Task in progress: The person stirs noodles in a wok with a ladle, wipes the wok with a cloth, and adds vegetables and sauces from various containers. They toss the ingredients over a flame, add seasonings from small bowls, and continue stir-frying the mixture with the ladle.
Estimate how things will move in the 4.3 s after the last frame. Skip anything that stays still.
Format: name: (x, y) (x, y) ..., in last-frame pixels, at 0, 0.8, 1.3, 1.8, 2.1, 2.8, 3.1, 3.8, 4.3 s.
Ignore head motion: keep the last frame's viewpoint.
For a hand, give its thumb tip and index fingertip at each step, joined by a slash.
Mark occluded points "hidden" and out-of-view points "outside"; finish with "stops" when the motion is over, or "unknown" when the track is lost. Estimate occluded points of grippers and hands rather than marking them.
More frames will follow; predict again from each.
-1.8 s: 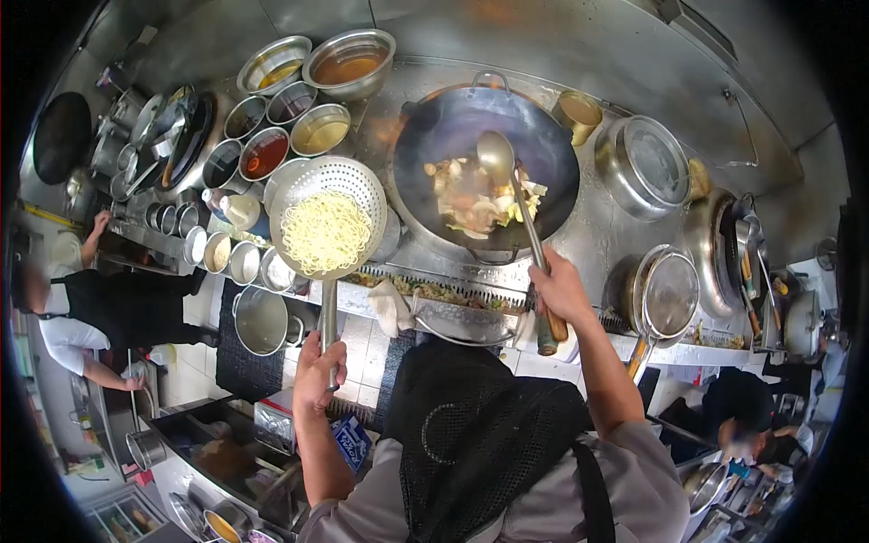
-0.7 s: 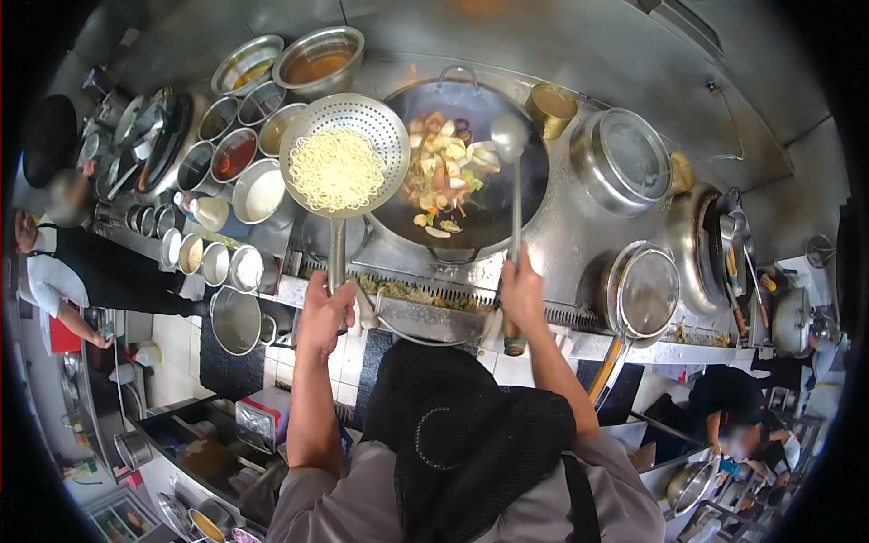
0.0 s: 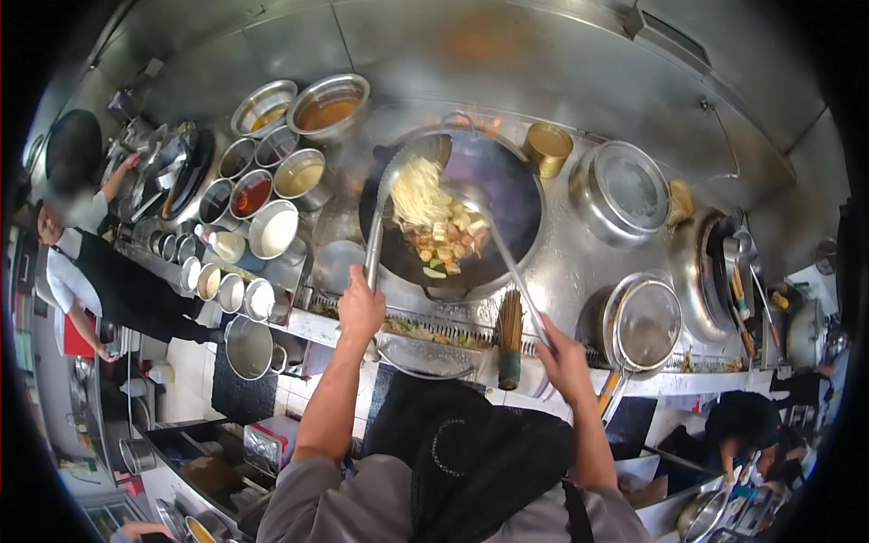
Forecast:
long-handled steel ladle: (506, 258) (506, 214) (489, 261) (507, 281) (513, 278) (495, 229) (464, 260) (507, 287) (503, 228)
perforated steel strainer: (407, 176) (312, 261) (325, 276) (337, 271) stops
white cloth: (361, 340) (361, 340) (361, 340) (362, 336) (365, 335) (343, 341) (329, 338) (355, 342) (345, 347)
yellow noodles: (420, 194) (435, 219) (435, 219) (403, 238) (368, 245) (368, 245) (371, 241) (328, 264) (392, 218)
left hand: (378, 287)/(363, 268) (320, 354)/(305, 344) (307, 346)/(295, 334) (353, 341)/(337, 324) (362, 339)/(346, 327) (324, 330)/(336, 319) (306, 324)/(328, 315) (339, 322)/(360, 321) (334, 333)/(349, 325)
right hand: (540, 341)/(547, 311) (528, 273)/(533, 249) (595, 313)/(569, 289) (566, 363)/(563, 334) (508, 346)/(522, 323) (500, 300)/(510, 274) (470, 287)/(469, 262) (597, 368)/(581, 327) (495, 291)/(511, 271)

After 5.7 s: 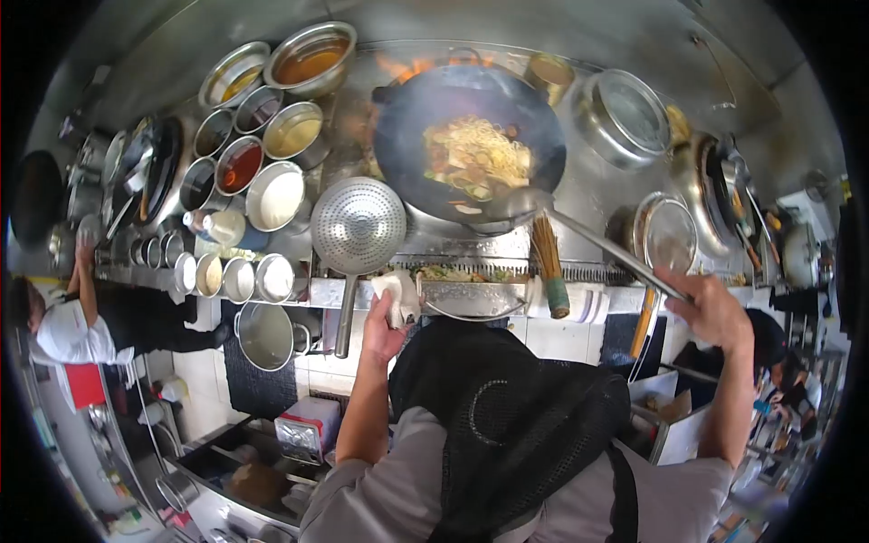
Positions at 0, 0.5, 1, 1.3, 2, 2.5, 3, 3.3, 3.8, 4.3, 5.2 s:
long-handled steel ladle: (581, 231) (565, 171) (530, 140) (489, 157) (499, 174) (518, 200) (523, 185) (555, 148) (481, 152) (555, 179) (532, 173)
large black wok: (468, 144) (468, 144) (467, 143) (468, 141) (468, 144) (465, 164) (470, 153) (468, 140) (461, 145) stops
white cloth: (398, 297) (433, 275) (473, 231) (475, 233) (477, 233) (468, 272) (480, 255) (477, 232) (430, 273) (407, 303) (389, 332)
yellow noodles: (478, 155) (462, 142) (448, 155) (453, 158) (456, 145) (438, 167) (472, 198) (470, 164) (455, 177) (462, 167) (457, 153)
left hand: (387, 287)/(396, 276) (408, 262)/(430, 256) (479, 219)/(484, 215) (480, 218)/(485, 213) (480, 215)/(481, 213) (480, 265)/(478, 252) (484, 243)/(481, 236) (476, 215)/(477, 217) (419, 256)/(431, 252) (400, 286)/(408, 279) (378, 315)/(388, 308)
right hand: (673, 301)/(662, 266) (572, 232)/(582, 209) (551, 208)/(555, 186) (529, 203)/(528, 177) (565, 240)/(553, 212) (604, 256)/(588, 227) (602, 249)/(593, 219) (588, 223)/(589, 199) (539, 200)/(529, 171) (652, 232)/(636, 210) (534, 226)/(542, 207)

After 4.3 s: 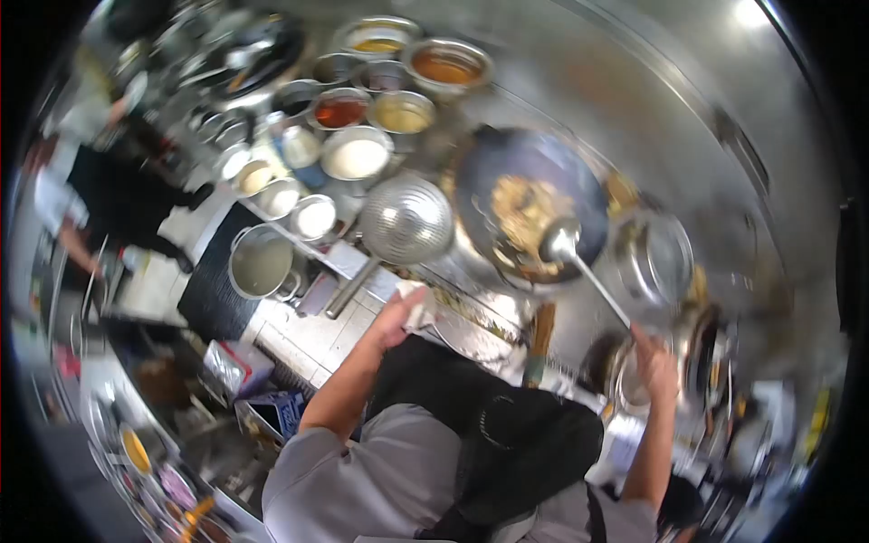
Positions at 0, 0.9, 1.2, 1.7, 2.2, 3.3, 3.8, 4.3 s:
long-handled steel ladle: (587, 271) (572, 257) (577, 236) (526, 243) (572, 286) (580, 242) (549, 255) hidden
white cloth: (417, 304) (391, 317) (385, 319) (384, 310) (404, 305) (389, 319) (356, 341) (392, 470)
yellow noodles: (528, 221) (528, 209) (518, 213) (525, 224) (526, 215) (515, 218) (518, 251) (520, 285)
left hand: (421, 287)/(428, 286) (391, 298)/(400, 299) (379, 296)/(393, 299) (374, 287)/(396, 295) (395, 279)/(418, 291) (378, 293)/(401, 303) (333, 324)/(349, 318) (378, 467)/(379, 457)
right hand: (641, 348)/(637, 324) (552, 299)/(564, 288) (563, 290)/(572, 277) (566, 319)/(566, 293) (612, 385)/(618, 359) (571, 281)/(580, 271) (576, 304)/(570, 278) (522, 318)/(510, 293)

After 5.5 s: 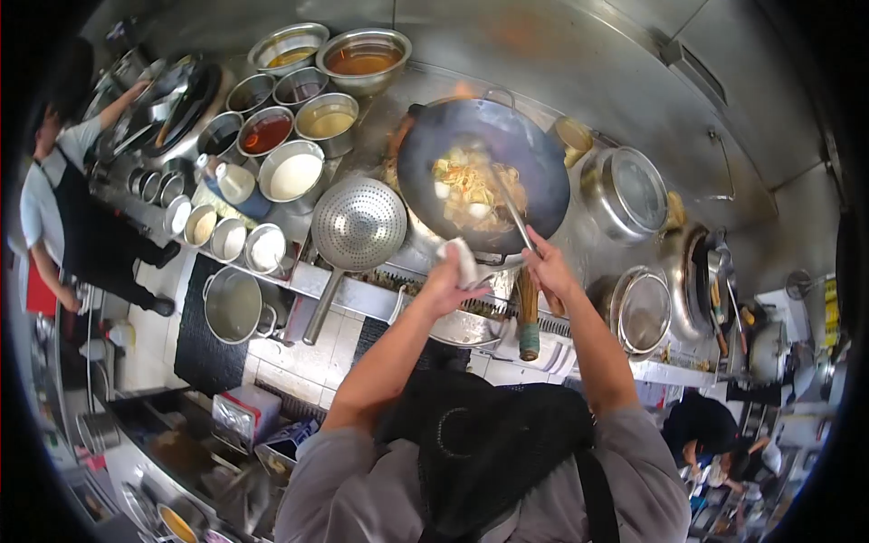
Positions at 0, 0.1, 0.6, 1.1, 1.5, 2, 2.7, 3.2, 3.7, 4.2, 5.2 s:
long-handled steel ladle: (504, 193) (491, 207) (584, 231) (561, 229) (538, 274) (548, 283) (534, 264) (529, 256) (486, 219) (540, 258) (517, 233)
large black wok: (483, 176) (482, 174) (481, 174) (485, 181) (488, 208) (492, 223) (491, 217) (491, 199) (483, 173) (474, 209) (493, 199)
white cloth: (463, 262) (475, 262) (475, 266) (475, 268) (484, 290) (482, 303) (482, 285) (468, 277) (476, 253) (463, 314) (465, 286)
yellow noodles: (475, 189) (487, 192) (481, 190) (473, 186) (509, 220) (505, 231) (507, 226) (493, 213) (465, 197) (456, 214) (498, 219)
left hand: (452, 242)/(469, 248) (473, 238)/(484, 244) (483, 246)/(485, 247) (486, 240)/(487, 241) (489, 269)/(492, 270) (487, 277)/(491, 280) (485, 265)/(489, 264) (476, 264)/(476, 260) (483, 255)/(473, 249) (470, 287)/(455, 289) (467, 282)/(469, 281)
right hand: (529, 252)/(534, 226) (541, 271)/(540, 241) (644, 293)/(634, 266) (581, 306)/(591, 280) (608, 335)/(598, 311) (622, 341)/(610, 318) (603, 328)/(592, 304) (563, 363)/(570, 333) (532, 294)/(529, 268) (588, 320)/(581, 291) (573, 311)/(569, 280)

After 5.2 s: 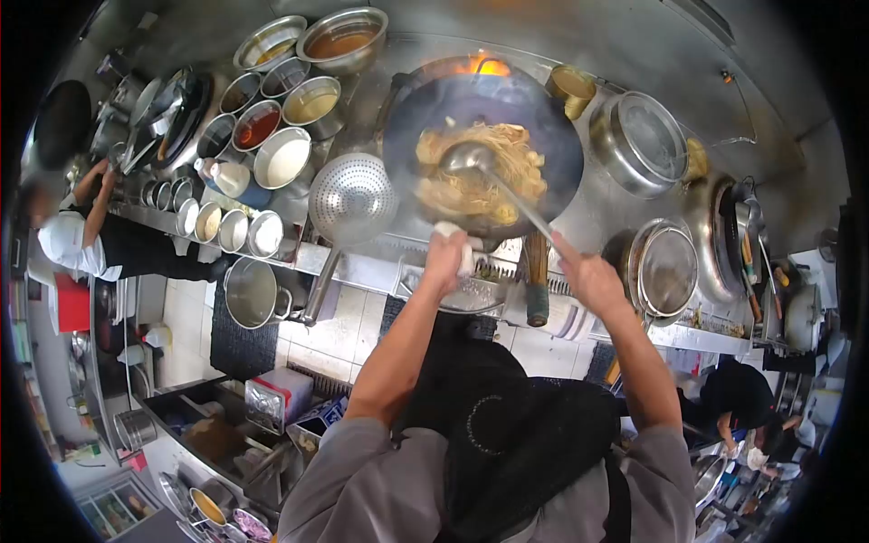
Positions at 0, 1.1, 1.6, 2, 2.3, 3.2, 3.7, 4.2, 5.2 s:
long-handled steel ladle: (505, 189) (539, 209) (527, 213) (539, 202) (560, 201) (590, 202) (549, 180) (514, 237) (527, 193)
large black wok: (483, 156) (477, 171) (478, 173) (477, 146) (476, 137) (471, 135) (471, 140) (475, 181) (481, 162)
white cloth: (459, 250) (467, 266) (475, 243) (465, 227) (464, 227) (464, 225) (464, 229) (450, 310) (455, 246)
yellow noodles: (481, 175) (479, 161) (476, 169) (452, 146) (469, 136) (471, 154) (466, 153) (477, 144) (467, 152)
left hand: (460, 245)/(463, 244) (471, 237)/(474, 236) (475, 228)/(482, 226) (464, 214)/(465, 212) (462, 209)/(463, 206) (468, 207)/(468, 205) (469, 209)/(471, 206) (462, 285)/(462, 275) (463, 229)/(467, 226)
right hand: (576, 271)/(568, 236) (622, 295)/(614, 268) (604, 278)/(597, 247) (580, 322)/(590, 287) (568, 285)/(579, 262) (653, 266)/(641, 232) (591, 275)/(595, 251) (589, 306)/(582, 280) (576, 314)/(583, 277)

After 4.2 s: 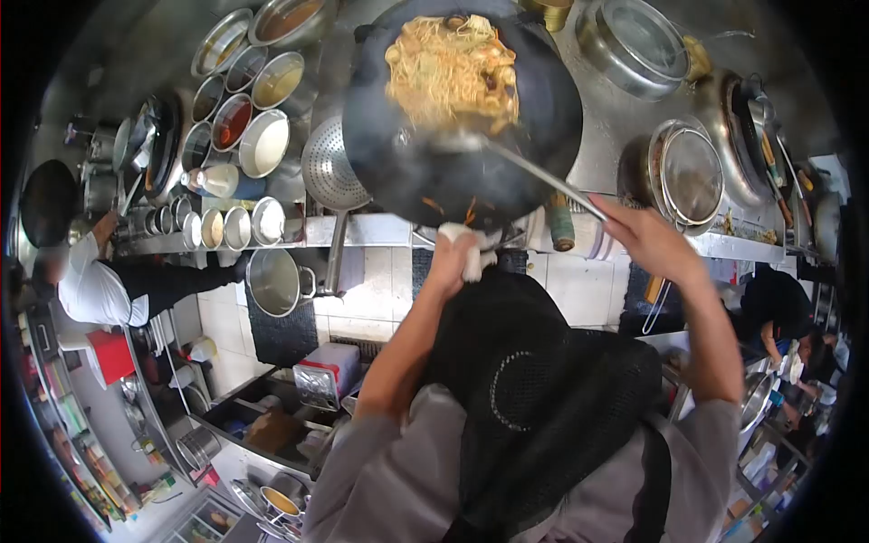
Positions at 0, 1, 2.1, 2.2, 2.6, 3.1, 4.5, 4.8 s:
long-handled steel ladle: (516, 160) (518, 110) (500, 130) (525, 150) (523, 127) (547, 132) (524, 113) (528, 75)
large black wok: (463, 111) (463, 89) (457, 95) (454, 112) (463, 99) (467, 121) (466, 109) (458, 70)
white cloth: (467, 251) (457, 182) (460, 194) (462, 246) (462, 210) (473, 234) (480, 232) (463, 162)
yellow noodles: (452, 72) (442, 82) (432, 103) (446, 97) (458, 126) (452, 105) (450, 59) (443, 70)
left hand: (475, 222)/(473, 212) (461, 163)/(465, 159) (457, 206)/(461, 203) (459, 214)/(461, 204) (460, 202)/(463, 196) (465, 204)/(464, 195) (478, 210)/(471, 201) (462, 140)/(464, 140)
right hand: (613, 223)/(601, 195) (600, 233)/(600, 192) (593, 207)/(579, 173) (616, 209)/(600, 173) (607, 194)/(589, 160) (616, 196)/(603, 168) (608, 186)/(601, 155) (617, 223)/(619, 184)

